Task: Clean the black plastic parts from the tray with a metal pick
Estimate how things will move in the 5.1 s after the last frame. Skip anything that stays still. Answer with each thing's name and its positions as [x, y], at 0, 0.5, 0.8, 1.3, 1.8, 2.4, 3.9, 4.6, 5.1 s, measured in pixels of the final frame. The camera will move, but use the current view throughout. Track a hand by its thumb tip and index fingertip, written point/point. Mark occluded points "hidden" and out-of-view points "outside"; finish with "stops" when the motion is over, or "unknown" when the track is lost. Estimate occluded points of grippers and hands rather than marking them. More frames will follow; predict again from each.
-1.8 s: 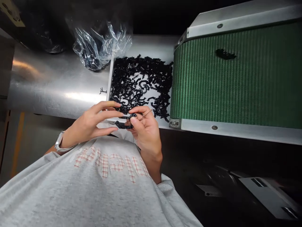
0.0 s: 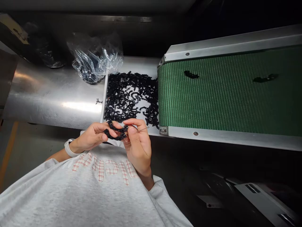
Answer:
thin metal pick: [137, 131] [140, 130] [141, 131] [137, 133] [136, 135] [136, 133] [135, 120] hidden hidden
bunch of curved black plastic parts: [116, 131] [117, 131] [117, 131] [115, 131] [114, 132] [113, 132] [112, 52] hidden hidden
left hand: [110, 139]/[113, 138] [111, 137]/[115, 136] [111, 135]/[116, 138] [109, 133]/[115, 139] [107, 132]/[114, 139] [105, 129]/[110, 139] [114, 58]/[115, 60] [97, 59]/[97, 56] [83, 105]/[84, 105]
right hand: [130, 125]/[122, 123] [133, 123]/[123, 122] [129, 126]/[123, 124] [126, 127]/[121, 128] [126, 130]/[121, 131] [130, 127]/[120, 131] [127, 116]/[124, 117] [116, 118]/[119, 115] [113, 121]/[115, 118]

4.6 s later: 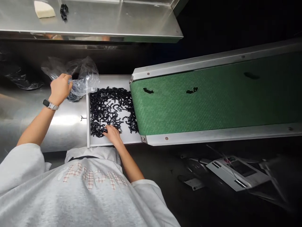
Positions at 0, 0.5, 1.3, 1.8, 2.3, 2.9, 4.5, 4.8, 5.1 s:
thin metal pick: hidden hidden hidden hidden hidden [92, 150] hidden [61, 190] [62, 188]
bunch of curved black plastic parts: hidden hidden [107, 127] [88, 130] [79, 141] [74, 146] [61, 162] stops
left hand: [75, 83]/[74, 80] [66, 127]/[68, 125] [69, 129]/[73, 128] [88, 133]/[93, 131] [72, 140]/[79, 142] [67, 149]/[77, 151] [55, 168]/[65, 168] [58, 170]/[64, 169] [61, 169]/[65, 169]
right hand: [102, 132]/[104, 128] [100, 135]/[101, 131] [102, 126]/[105, 123] [88, 132]/[91, 129] [83, 142]/[87, 139] [75, 146]/[81, 144] unknown

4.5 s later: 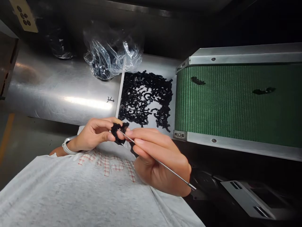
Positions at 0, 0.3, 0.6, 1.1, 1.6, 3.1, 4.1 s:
thin metal pick: hidden [153, 162] [153, 160] [153, 156] [149, 157] [197, 168] [161, 161]
left hand: [117, 137]/[122, 141] [119, 141]/[126, 141] [120, 140]/[127, 142] [120, 139]/[126, 142] [121, 138]/[124, 141] [115, 131]/[119, 138] [116, 136]/[116, 143]

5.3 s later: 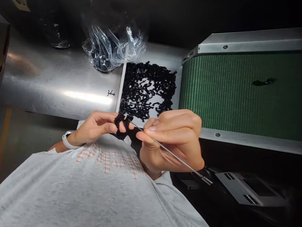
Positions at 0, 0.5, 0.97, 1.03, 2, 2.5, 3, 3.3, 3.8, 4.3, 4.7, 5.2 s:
thin metal pick: [170, 152] [166, 146] [172, 145] [172, 145] [151, 122] [144, 114] [149, 114] [148, 110] [145, 110] [143, 111] [142, 112] [145, 113]
bunch of curved black plastic parts: [122, 125] [121, 123] [122, 124] [121, 124] [124, 127] [122, 127] [125, 127] [124, 129] [124, 130] stops
left hand: [118, 127]/[125, 135] [117, 123]/[123, 132] [117, 124]/[122, 133] [117, 123]/[123, 133] [120, 128]/[123, 135] [118, 124]/[120, 133] [118, 123]/[119, 130] [119, 128]/[121, 137] [119, 132]/[122, 139] [118, 133]/[120, 140] [119, 133]/[120, 142] [118, 131]/[117, 143]
right hand: [140, 126]/[141, 134] [140, 123]/[138, 131] [148, 125]/[138, 129] [150, 126]/[138, 127] unknown

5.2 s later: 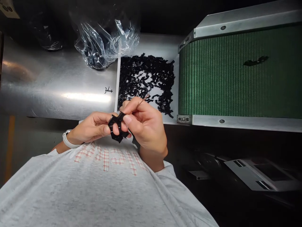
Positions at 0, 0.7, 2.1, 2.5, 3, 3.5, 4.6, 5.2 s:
thin metal pick: [138, 105] [141, 106] [134, 106] [134, 109] [136, 110] [135, 116] [146, 111] [139, 111]
bunch of curved black plastic parts: [118, 127] [119, 128] [117, 131] [118, 130] [120, 129] [120, 121] [122, 123] [120, 129]
left hand: [112, 127]/[114, 139] [114, 130]/[120, 138] [113, 130]/[115, 140] [116, 131]/[118, 141] [118, 132]/[119, 141] [120, 128]/[122, 128] [118, 135]/[121, 135] [122, 138]/[121, 144]
right hand: [120, 119]/[125, 117] [120, 117]/[126, 117] [119, 119]/[122, 118] [117, 119]/[123, 126] [125, 111]/[122, 124] [116, 124]/[115, 118] [129, 113]/[125, 111] [120, 116]/[122, 112]

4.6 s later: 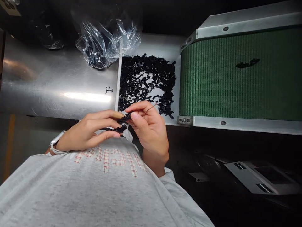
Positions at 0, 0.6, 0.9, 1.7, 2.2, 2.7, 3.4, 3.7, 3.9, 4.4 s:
thin metal pick: [147, 110] [140, 111] [136, 113] [145, 113] [141, 112] [139, 108] [135, 108] [148, 112] [174, 123] [160, 111]
bunch of curved black plastic parts: [123, 123] [121, 129] [121, 126] [121, 113] [121, 113] [122, 114] [123, 116] [128, 124] [144, 141] [136, 121]
left hand: [118, 135]/[121, 135] [122, 138]/[121, 144] [120, 133]/[119, 140] [119, 110]/[120, 115] [123, 114]/[123, 109] [125, 121]/[120, 119] [129, 130]/[122, 122] [139, 139]/[125, 129] [171, 176]/[135, 145] [133, 113]/[125, 128]
right hand: [129, 112]/[126, 111] [121, 116]/[122, 112] [116, 133]/[119, 111] [130, 112]/[129, 113] [125, 111]/[125, 111] [129, 107]/[125, 106] [125, 111]/[124, 111] [134, 119]/[132, 123] [156, 140]/[146, 142] [142, 119]/[139, 120]

